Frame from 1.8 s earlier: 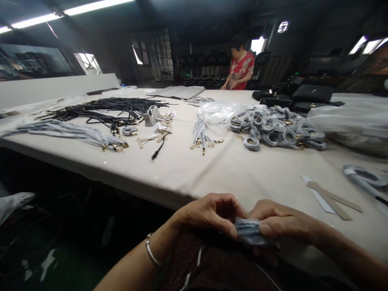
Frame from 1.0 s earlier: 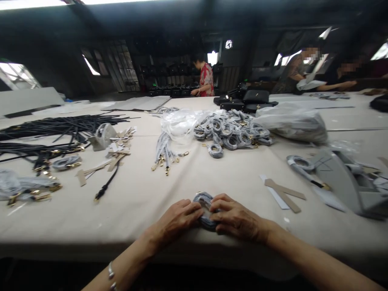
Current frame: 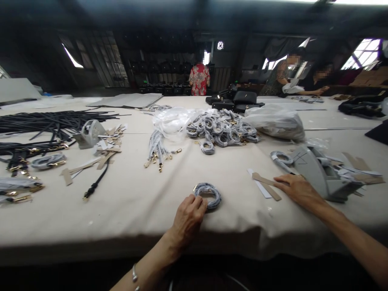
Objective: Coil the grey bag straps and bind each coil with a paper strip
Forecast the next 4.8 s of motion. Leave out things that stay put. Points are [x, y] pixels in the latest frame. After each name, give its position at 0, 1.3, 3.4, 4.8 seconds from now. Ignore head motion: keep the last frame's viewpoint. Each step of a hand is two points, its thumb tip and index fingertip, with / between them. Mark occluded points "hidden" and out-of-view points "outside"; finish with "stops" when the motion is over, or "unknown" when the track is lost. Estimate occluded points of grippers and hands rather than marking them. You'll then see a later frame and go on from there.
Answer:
grey bag strap with gold clasps: [207, 196] [210, 200] [216, 200] [242, 192]
tan and white paper strip: [267, 180] [195, 201] [217, 203] [232, 194]
left hand: [201, 208]/[205, 205] [208, 211]/[205, 203] [219, 205]/[214, 203] [237, 193]/[227, 195]
right hand: [275, 180]/[273, 181] [210, 209]/[203, 207] unknown

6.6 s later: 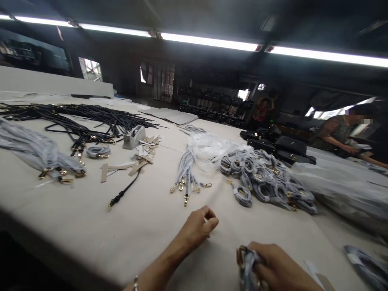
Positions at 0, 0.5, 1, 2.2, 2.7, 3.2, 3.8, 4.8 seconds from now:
grey bag strap with gold clasps: hidden hidden [179, 169] hidden hidden hidden hidden outside
left hand: [218, 224]/[218, 227] [218, 233]/[222, 230] [221, 238]/[225, 232] unknown
right hand: [253, 254]/[248, 259] [213, 165]/[214, 171] [178, 180]/[182, 182] unknown

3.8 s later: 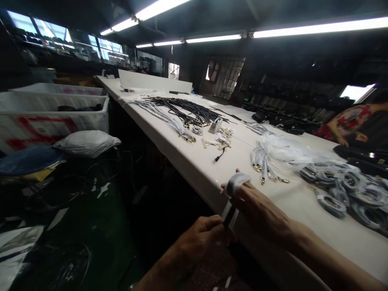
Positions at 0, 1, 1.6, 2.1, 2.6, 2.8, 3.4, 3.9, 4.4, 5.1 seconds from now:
grey bag strap with gold clasps: [235, 191] [242, 197] [250, 230] [276, 187] [300, 184] [301, 179] [271, 206] [287, 211] [284, 213] [282, 213]
left hand: [228, 224]/[234, 240] [243, 231]/[241, 230] [234, 205]/[238, 226] [244, 217]/[244, 209] [242, 210]/[245, 215] [260, 224]/[264, 234] [260, 225]/[256, 208] [274, 218]/[275, 220] [278, 220]/[276, 221] [269, 211]/[274, 216]
right hand: [234, 199]/[230, 200] [244, 209]/[245, 212] [266, 208]/[250, 226] [297, 173]/[276, 170] [326, 166]/[299, 165] [319, 173]/[301, 164] [269, 220]/[265, 222] [277, 224]/[276, 226] [290, 226]/[284, 217] outside

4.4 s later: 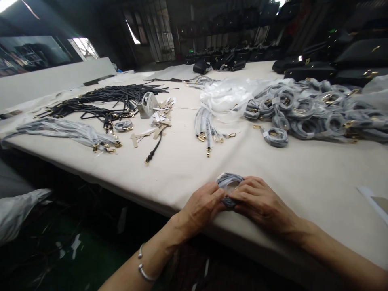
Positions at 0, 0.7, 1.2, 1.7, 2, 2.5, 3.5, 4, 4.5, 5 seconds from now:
grey bag strap with gold clasps: [230, 189] [231, 186] [244, 192] [243, 204] [250, 207] [252, 204] [265, 206] [263, 210] [259, 205] [267, 213]
tan and white paper strip: [382, 204] outside [375, 212] outside [279, 220] [263, 208] [249, 200] [267, 233] [251, 218] [246, 223]
left hand: [226, 202]/[225, 204] [218, 194]/[224, 196] [239, 205]/[234, 205] [234, 219]/[231, 211] [248, 227]/[244, 226] [248, 230]/[245, 230] [256, 227]/[256, 212] [266, 235]/[251, 222] [265, 236]/[253, 228] [245, 225]/[251, 235]
right hand: [237, 205]/[230, 198] [382, 224]/[366, 215] outside outside [313, 245]/[308, 251] [282, 225]/[270, 219] [274, 225]/[261, 217] [277, 230]/[260, 220] [262, 222]/[255, 213] [262, 237]/[255, 223]

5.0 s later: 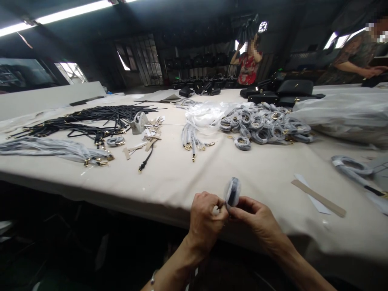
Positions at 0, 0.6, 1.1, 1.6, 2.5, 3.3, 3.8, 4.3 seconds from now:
grey bag strap with gold clasps: [233, 192] [251, 192] [285, 191] [311, 191] [301, 200] [277, 190] [243, 168] hidden
tan and white paper strip: [223, 209] [250, 206] [276, 200] [298, 197] [286, 197] [269, 196] [240, 171] hidden
left hand: [220, 204]/[224, 210] [242, 220]/[245, 198] [281, 203]/[274, 195] [313, 202]/[295, 196] [297, 200]/[288, 197] [278, 203]/[273, 196] [240, 185]/[244, 170] [181, 181]/[185, 171]
right hand: [229, 208]/[227, 204] [254, 206]/[246, 198] [284, 200]/[273, 197] [319, 200]/[305, 200] outside [271, 199]/[275, 197] [239, 177]/[238, 182] [215, 112]/[217, 115]

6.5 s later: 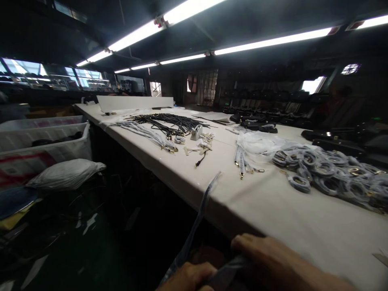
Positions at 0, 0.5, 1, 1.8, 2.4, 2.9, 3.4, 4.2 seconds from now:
grey bag strap with gold clasps: [189, 241] [227, 263] [244, 263] [255, 214] [264, 227] [263, 209] [249, 219] [241, 225]

